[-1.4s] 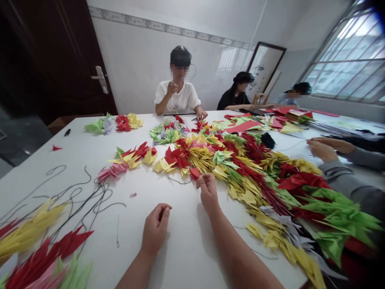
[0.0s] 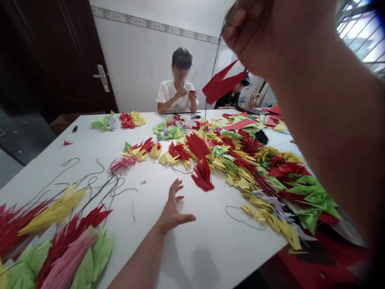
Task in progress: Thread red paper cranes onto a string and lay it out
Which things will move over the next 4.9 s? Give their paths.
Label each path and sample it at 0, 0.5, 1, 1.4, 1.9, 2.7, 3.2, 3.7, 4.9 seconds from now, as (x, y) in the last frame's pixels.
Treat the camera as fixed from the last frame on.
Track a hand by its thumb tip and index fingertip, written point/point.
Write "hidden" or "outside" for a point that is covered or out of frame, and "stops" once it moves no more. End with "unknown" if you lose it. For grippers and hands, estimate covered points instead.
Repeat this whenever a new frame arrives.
string of red paper cranes: (201, 149) (192, 209) (174, 203) (166, 207) (167, 203) (172, 194) (176, 195) (175, 193) (173, 196)
left hand: (193, 215)/(178, 179) (170, 224)/(166, 218) (154, 204)/(152, 199) (152, 200)/(154, 198) (164, 211)/(159, 197) (152, 206)/(151, 195) (147, 203)/(144, 191) (148, 202)/(144, 195) (153, 202)/(147, 197)
right hand: (274, 9)/outside (242, 148)/(247, 147) (211, 181)/(209, 176) (167, 215)/(164, 203) (168, 210)/(166, 200) (191, 192)/(183, 188) (205, 192)/(198, 179) (204, 185)/(199, 178) (172, 207)/(165, 200)

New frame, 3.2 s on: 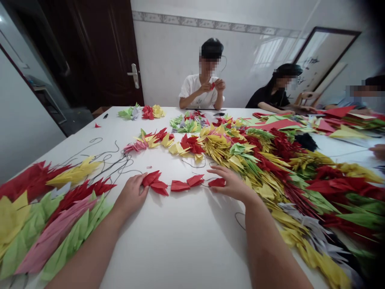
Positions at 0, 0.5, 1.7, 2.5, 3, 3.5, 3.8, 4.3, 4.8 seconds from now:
string of red paper cranes: (180, 185) (178, 184) (177, 185) (174, 178) (173, 178) (179, 179) stops
left hand: (148, 184)/(148, 173) (149, 184)/(147, 177) (153, 184)/(149, 180) (152, 185)/(152, 178) (159, 189)/(155, 173) (169, 185)/(167, 179) (165, 183)/(163, 178) (162, 184)/(161, 176) (161, 184)/(159, 174)
right hand: (211, 187)/(205, 173) (212, 181)/(208, 173) (170, 193)/(164, 185) (182, 177)/(176, 177) (178, 185)/(175, 172) (183, 181)/(180, 183) (188, 177)/(186, 181) (192, 179)/(189, 172) (197, 176)/(196, 168)

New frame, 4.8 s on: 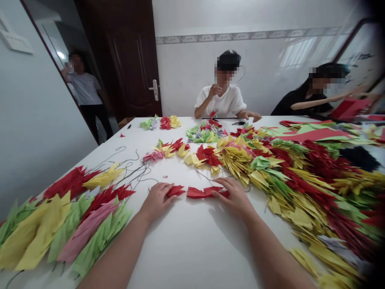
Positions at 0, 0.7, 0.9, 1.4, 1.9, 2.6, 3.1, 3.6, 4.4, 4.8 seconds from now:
left hand: (175, 194)/(174, 184) (174, 194)/(173, 183) (172, 193)/(172, 181) (175, 194)/(174, 189) (177, 199)/(175, 188) (178, 201)/(176, 194) (178, 200)/(176, 193) (172, 191)/(169, 184) (164, 185)/(158, 179) (161, 185)/(158, 183)
right hand: (213, 190)/(212, 181) (224, 185)/(219, 185) (238, 176)/(234, 176) (240, 199)/(238, 195) (241, 199)/(239, 195) (228, 183)/(228, 185) (246, 175)/(247, 178) unknown

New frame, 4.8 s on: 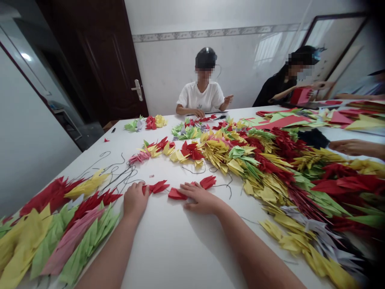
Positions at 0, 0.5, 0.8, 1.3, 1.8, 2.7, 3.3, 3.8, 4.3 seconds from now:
string of red paper cranes: (177, 193) (180, 206) (179, 213) (179, 214) (177, 216) (174, 213) stops
left hand: (148, 185)/(146, 184) (164, 183)/(160, 178) (161, 179)/(162, 175) (171, 186)/(167, 176) (161, 177)/(162, 182) (163, 177)/(161, 181) (166, 174)/(168, 175) (165, 175)/(169, 175) (168, 178)/(169, 179)
right hand: (185, 207)/(176, 191) (190, 187)/(186, 185) (185, 186)/(184, 191) (175, 181)/(171, 178) (171, 180)/(170, 180) (171, 176)/(170, 179) (171, 177)/(172, 172) (169, 177)/(175, 178) (169, 177)/(175, 178)

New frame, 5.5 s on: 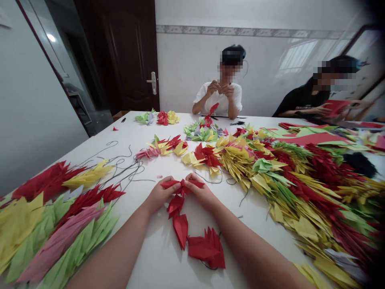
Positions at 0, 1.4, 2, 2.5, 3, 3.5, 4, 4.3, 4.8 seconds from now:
left hand: (182, 183)/(174, 188) (177, 178)/(171, 187) (178, 180)/(178, 183) (179, 180)/(175, 185) (176, 180)/(171, 185) (171, 173)/(171, 182) (166, 173)/(160, 173) (183, 212)/(177, 191) (181, 197)/(179, 192)
right hand: (183, 182)/(187, 185) (181, 182)/(182, 188) (182, 181)/(183, 186) (180, 185)/(182, 190) (183, 179)/(186, 179) (187, 175)/(187, 178) (185, 187)/(188, 192) (191, 182)/(194, 189) (189, 184)/(191, 189)

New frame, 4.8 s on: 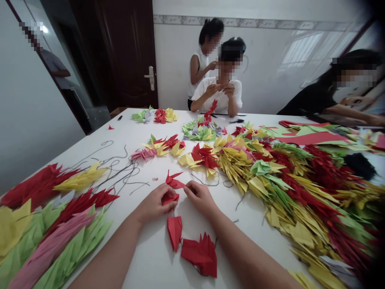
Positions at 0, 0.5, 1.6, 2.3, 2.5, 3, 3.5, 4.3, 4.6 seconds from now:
string of red paper cranes: (178, 229) (179, 223) (184, 219) (173, 228) stops
left hand: (176, 202)/(174, 196) (176, 196)/(176, 195) (168, 184)/(166, 186) (164, 183)/(163, 188) (166, 185)/(164, 191) (172, 184)/(169, 189) (173, 187)/(168, 191) (172, 186)/(166, 190) (175, 191)/(168, 190)
right hand: (184, 188)/(187, 193) (179, 188)/(175, 182) (173, 191)/(173, 190) (166, 204)/(178, 210) (169, 197)/(178, 199) (174, 189)/(176, 194) (176, 186)/(177, 189) (173, 191)/(177, 196) (175, 186)/(180, 194)

